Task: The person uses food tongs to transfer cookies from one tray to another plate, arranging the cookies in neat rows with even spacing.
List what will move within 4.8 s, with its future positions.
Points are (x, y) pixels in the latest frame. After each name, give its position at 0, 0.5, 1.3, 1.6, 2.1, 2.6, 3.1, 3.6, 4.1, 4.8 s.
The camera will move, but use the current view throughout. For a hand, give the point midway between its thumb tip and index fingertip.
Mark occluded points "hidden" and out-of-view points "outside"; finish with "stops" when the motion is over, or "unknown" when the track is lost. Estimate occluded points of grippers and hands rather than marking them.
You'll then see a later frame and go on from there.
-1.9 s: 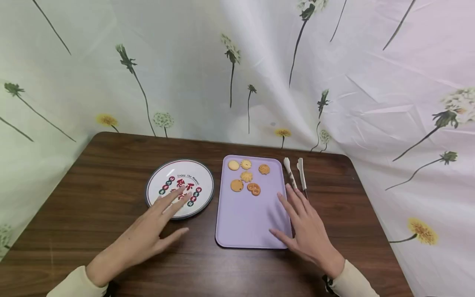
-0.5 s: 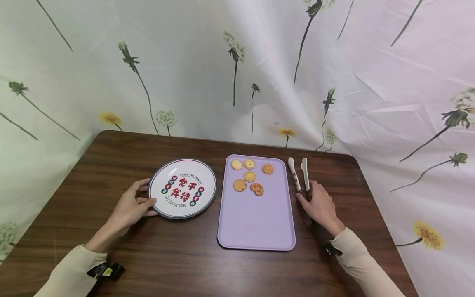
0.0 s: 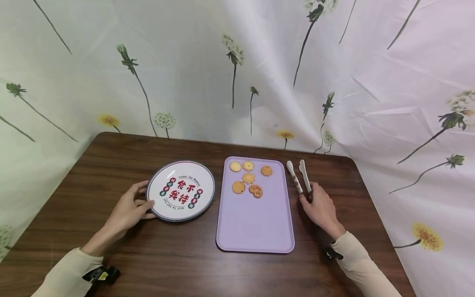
white food tongs: (301, 181) (299, 174) (273, 194) (269, 197) (268, 198) (270, 193) (262, 182) (232, 173) (213, 172) (199, 183)
brown heart-shaped cookie: (255, 191) (255, 191) (255, 191) (255, 191) (257, 190) (259, 185) (249, 175) (218, 168) (184, 175) (179, 183)
left hand: (141, 191) (141, 191) (140, 192) (141, 191) (141, 191) (143, 190) (141, 192) (141, 193) (147, 194) (150, 195)
right hand: (295, 189) (295, 184) (274, 205) (271, 207) (271, 207) (272, 203) (263, 193) (235, 183) (217, 181) (205, 188)

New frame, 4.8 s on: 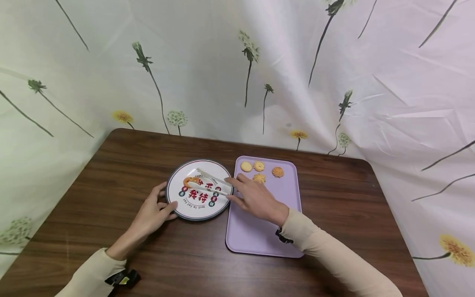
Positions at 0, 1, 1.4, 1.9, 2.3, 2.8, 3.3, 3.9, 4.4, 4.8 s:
white food tongs: (212, 184) (216, 179) (249, 170) (276, 171) (291, 175) (292, 178) (291, 179) stops
right hand: (216, 188) (221, 185) (252, 179) (276, 179) (291, 182) (294, 185) (291, 187) stops

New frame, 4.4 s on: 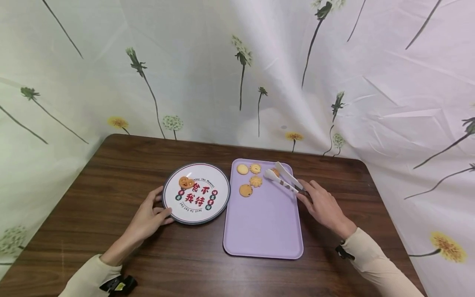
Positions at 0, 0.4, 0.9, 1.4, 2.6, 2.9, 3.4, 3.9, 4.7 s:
white food tongs: (285, 180) (283, 181) (285, 181) (287, 177) (238, 179) (229, 182) (220, 187) (216, 186) (220, 181)
golden-brown round cookie: (275, 172) (275, 172) (275, 172) (276, 167) (224, 170) (215, 176) (206, 181) (203, 181) (201, 183)
right hand: (287, 188) (286, 189) (287, 190) (288, 186) (241, 186) (232, 190) (224, 193) (221, 193) (226, 187)

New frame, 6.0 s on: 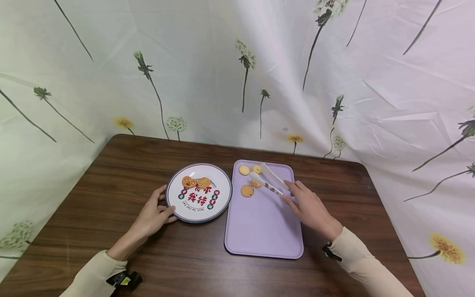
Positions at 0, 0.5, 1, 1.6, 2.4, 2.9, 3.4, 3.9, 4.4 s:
white food tongs: (272, 181) (270, 185) (271, 188) (273, 187) (274, 185) (265, 181) (247, 181) (236, 186) (231, 187)
yellow flower-shaped cookie: (256, 182) (256, 182) (260, 181) (262, 182) (263, 178) (252, 174) (233, 175) (223, 182) (220, 184)
right hand: (272, 190) (271, 194) (272, 195) (274, 197) (274, 193) (265, 189) (249, 189) (239, 194) (235, 195)

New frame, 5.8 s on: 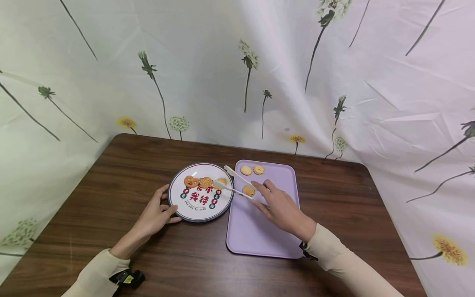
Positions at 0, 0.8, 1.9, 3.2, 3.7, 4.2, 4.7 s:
white food tongs: (237, 183) (266, 173) (270, 176) (272, 178) (272, 178) (273, 178) (269, 174)
right hand: (242, 192) (265, 181) (270, 182) (272, 185) (272, 185) (273, 186) (268, 183)

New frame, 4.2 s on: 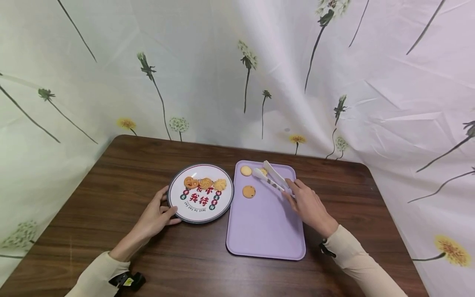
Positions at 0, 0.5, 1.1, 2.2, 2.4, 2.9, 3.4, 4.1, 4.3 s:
white food tongs: (273, 179) (269, 175) (243, 178) (202, 195) (199, 195) (197, 196) (198, 196) (214, 186) (224, 185)
pale round cookie with dark speck: (263, 172) (257, 168) (230, 172) (189, 193) (187, 194) stops
right hand: (274, 186) (269, 184) (245, 187) (205, 201) (203, 203) (201, 202) (202, 202) (219, 194) (228, 193)

